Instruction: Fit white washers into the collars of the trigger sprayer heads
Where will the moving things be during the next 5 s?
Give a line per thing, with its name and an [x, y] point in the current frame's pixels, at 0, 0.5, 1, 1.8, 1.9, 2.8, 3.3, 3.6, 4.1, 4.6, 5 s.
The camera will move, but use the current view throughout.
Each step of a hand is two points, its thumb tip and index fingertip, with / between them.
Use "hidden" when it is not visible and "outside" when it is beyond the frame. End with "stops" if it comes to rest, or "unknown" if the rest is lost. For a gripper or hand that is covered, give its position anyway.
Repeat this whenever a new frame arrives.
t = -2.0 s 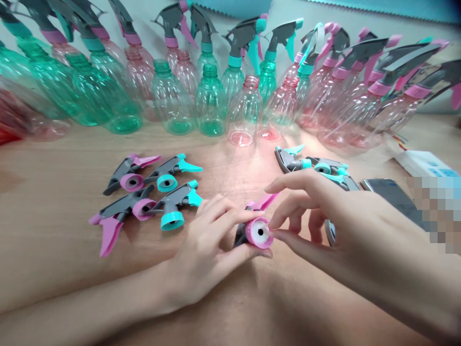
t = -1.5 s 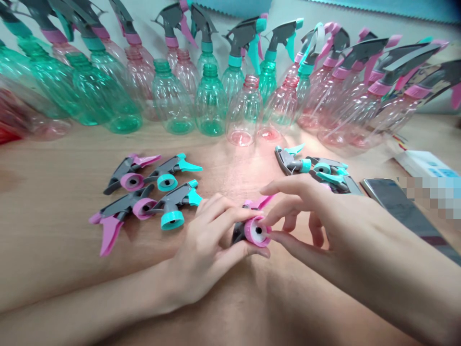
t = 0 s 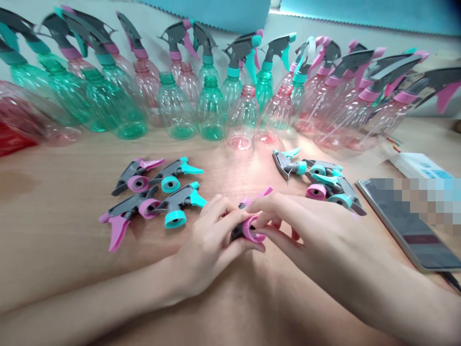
pink and grey sprayer head: [249, 225] [242, 232] [149, 194] [146, 196] [147, 197] [165, 184] stops
teal and grey sprayer head: [287, 164] [287, 164] [287, 164] [287, 164] [287, 164] [298, 163] [270, 191] [257, 218] [250, 214] [242, 209] [245, 213]
white ring washer: hidden hidden hidden hidden hidden hidden [272, 200] [254, 226] [253, 222] [245, 216] [250, 220]
white ring washer: [254, 229] [251, 230] [166, 188] hidden hidden hidden hidden hidden hidden hidden hidden
left hand: [257, 234]/[258, 225] [259, 240]/[256, 228] [178, 200]/[166, 171] [174, 216]/[177, 195] [175, 215]/[179, 198] [296, 171]/[297, 164] [262, 206]/[270, 196] [245, 234]/[257, 214] [257, 233]/[256, 213] [247, 225]/[248, 211] [256, 232]/[255, 212]
right hand: [275, 227]/[264, 233] [263, 230]/[252, 226] [264, 242]/[250, 231] [253, 242]/[247, 247] [255, 244]/[253, 252] [255, 287]/[244, 219] [267, 285]/[256, 245] [287, 275]/[281, 259] [275, 249]/[284, 254] [260, 230]/[266, 246] [259, 228]/[257, 230]

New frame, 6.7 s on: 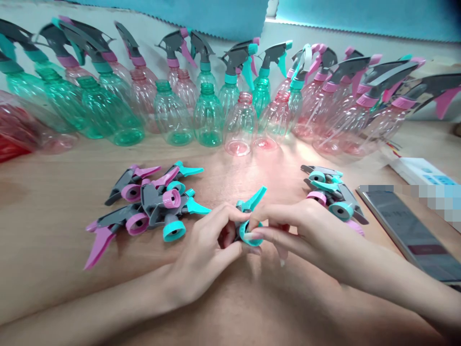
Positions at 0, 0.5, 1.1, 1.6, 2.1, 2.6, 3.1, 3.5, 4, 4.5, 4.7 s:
teal and grey sprayer head: [246, 225] [253, 233] [246, 222] stops
left hand: [252, 242]/[251, 233] [252, 244]/[254, 238] [258, 244]/[251, 221] [257, 243]/[252, 225] [257, 244]/[252, 226] [255, 241]/[250, 222] [254, 243]/[253, 225] [254, 242]/[259, 222] [255, 241]/[260, 220] [244, 238]/[258, 217] [244, 236]/[257, 215]
right hand: [254, 236]/[252, 247] [267, 239]/[269, 260] [264, 232]/[256, 233] [267, 232]/[269, 234] [265, 234]/[265, 235] [265, 231]/[257, 231] [260, 235]/[252, 239] [267, 236]/[253, 230] [273, 228]/[256, 231] [265, 228]/[254, 228] [267, 230]/[257, 232]

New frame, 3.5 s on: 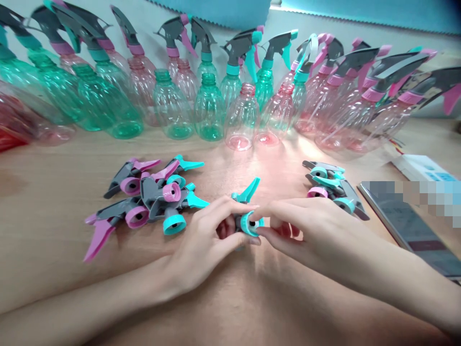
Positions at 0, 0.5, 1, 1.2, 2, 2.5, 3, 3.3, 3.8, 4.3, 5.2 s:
teal and grey sprayer head: [246, 217] [247, 216] [244, 215] [244, 216] [161, 173] [161, 169] stops
teal and grey sprayer head: [348, 199] [348, 199] [348, 199] [348, 199] [348, 199] [348, 199] [347, 200] [303, 199] [272, 212] [265, 203] [234, 256]
teal and grey sprayer head: [323, 172] [323, 172] [323, 172] [323, 172] [323, 172] [323, 172] [325, 170] [283, 169] [260, 174] [247, 171] [274, 170]
pink and grey sprayer head: hidden hidden hidden hidden hidden [355, 249] [355, 249] [321, 229] [317, 245] [288, 211] [327, 218]
left hand: [255, 236]/[259, 216] [256, 235]/[261, 214] [245, 232]/[259, 211] [244, 231]/[258, 210] [166, 199]/[181, 185] [310, 209]/[310, 199] [370, 223]/[354, 191] [322, 215]/[313, 185] [275, 247]/[277, 205] [270, 211]/[279, 198] [249, 255]/[255, 220]
right hand: [267, 230]/[254, 224] [274, 222]/[257, 225] [265, 222]/[254, 223] [268, 224]/[257, 226] [268, 256]/[256, 249] [271, 311]/[265, 312] [276, 325]/[274, 313] [301, 286]/[291, 285] [293, 260]/[298, 212] [271, 230]/[276, 178] [244, 261]/[247, 236]

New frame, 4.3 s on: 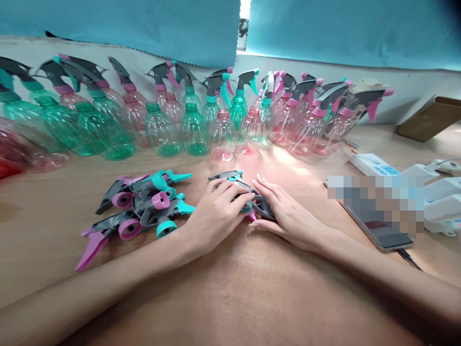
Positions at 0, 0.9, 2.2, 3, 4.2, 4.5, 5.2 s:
teal and grey sprayer head: [244, 203] [215, 242] [216, 244] [210, 240] [206, 234] [207, 235] [207, 240]
teal and grey sprayer head: [228, 179] [247, 175] stops
pink and grey sprayer head: [263, 208] [283, 205] stops
white ring washer: hidden [218, 223] [219, 233] [210, 227] [208, 223] [209, 224] [210, 226]
left hand: [249, 210]/[255, 198] [227, 240]/[231, 213] [221, 242]/[224, 220] [218, 237]/[215, 221] [214, 232]/[208, 222] [215, 234]/[210, 222] [215, 237]/[213, 225]
right hand: [252, 226]/[253, 182] [222, 243]/[228, 229] [232, 221]/[238, 228] [215, 232]/[213, 234] [215, 231]/[206, 228] [216, 231]/[211, 225] [214, 237]/[212, 234]

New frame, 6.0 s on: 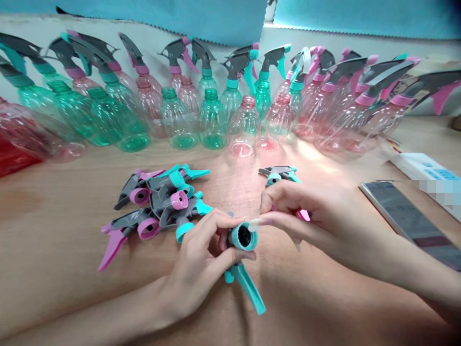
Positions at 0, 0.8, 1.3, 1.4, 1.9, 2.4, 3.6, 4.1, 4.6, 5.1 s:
teal and grey sprayer head: [241, 251] [241, 249] [236, 244] [236, 244] [237, 244] [238, 246] [241, 251] [244, 263] [244, 259] [194, 205]
white ring washer: [250, 224] [249, 255] [245, 256] [244, 256] [245, 211] [240, 231] [243, 237] [248, 241] [253, 246] [197, 201]
left hand: [251, 250]/[245, 235] [250, 248]/[242, 230] [248, 242]/[238, 223] [247, 241]/[239, 222] [242, 240]/[238, 223] [246, 244]/[240, 229] [246, 255]/[243, 235] [254, 265]/[253, 245] [256, 260]/[258, 236] [201, 215]/[202, 182]
right hand: [259, 219]/[265, 227] [254, 238]/[267, 243] [249, 265]/[251, 250] [246, 260]/[251, 250] [260, 216]/[259, 220] [261, 244]/[261, 256] [253, 237]/[254, 238] [261, 251]/[259, 266] [272, 245]/[272, 261] [296, 240]/[287, 245]

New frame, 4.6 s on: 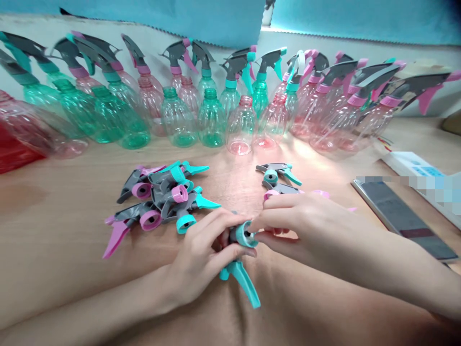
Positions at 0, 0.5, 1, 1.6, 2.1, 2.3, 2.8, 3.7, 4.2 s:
pink and grey sprayer head: [168, 194] [168, 194] [168, 194] [165, 192] [164, 191] [168, 189] [191, 199] stops
teal and grey sprayer head: [241, 249] [193, 197] [170, 182] [177, 174] [161, 165] [170, 164] [169, 168] [180, 161] [180, 161]
pink and grey sprayer head: [281, 194] [281, 194] [281, 194] [281, 194] [281, 194] [281, 194] [281, 194] [279, 193] [265, 223]
pink and grey sprayer head: [139, 184] [139, 184] [139, 184] [139, 184] [131, 183] [127, 183] [130, 185] [138, 193] [138, 193]
teal and grey sprayer head: [187, 172] [187, 172] [187, 172] [187, 172] [187, 172] [187, 172] [202, 181] [214, 173] [214, 173]
pink and grey sprayer head: [133, 216] [133, 216] [133, 216] [133, 216] [133, 216] [133, 216] [136, 219] [145, 227] [145, 227]
teal and grey sprayer head: [189, 209] [189, 209] [189, 209] [189, 209] [189, 209] [189, 209] [201, 230] [206, 206] [206, 206]
white ring washer: [248, 234] [196, 191] [170, 178] hidden hidden hidden hidden hidden hidden
left hand: [251, 248]/[253, 225] [200, 203]/[201, 173] [182, 193]/[179, 162] [199, 193]/[202, 168] [159, 171]/[163, 156] [131, 173]/[132, 163] unknown
right hand: [265, 233]/[265, 247] [285, 223]/[277, 228] [272, 231]/[262, 220] [259, 233]/[252, 225] [248, 235]/[242, 216] [223, 263]/[216, 201] [211, 287]/[204, 218] [311, 211]/[310, 201] [299, 257]/[278, 248]

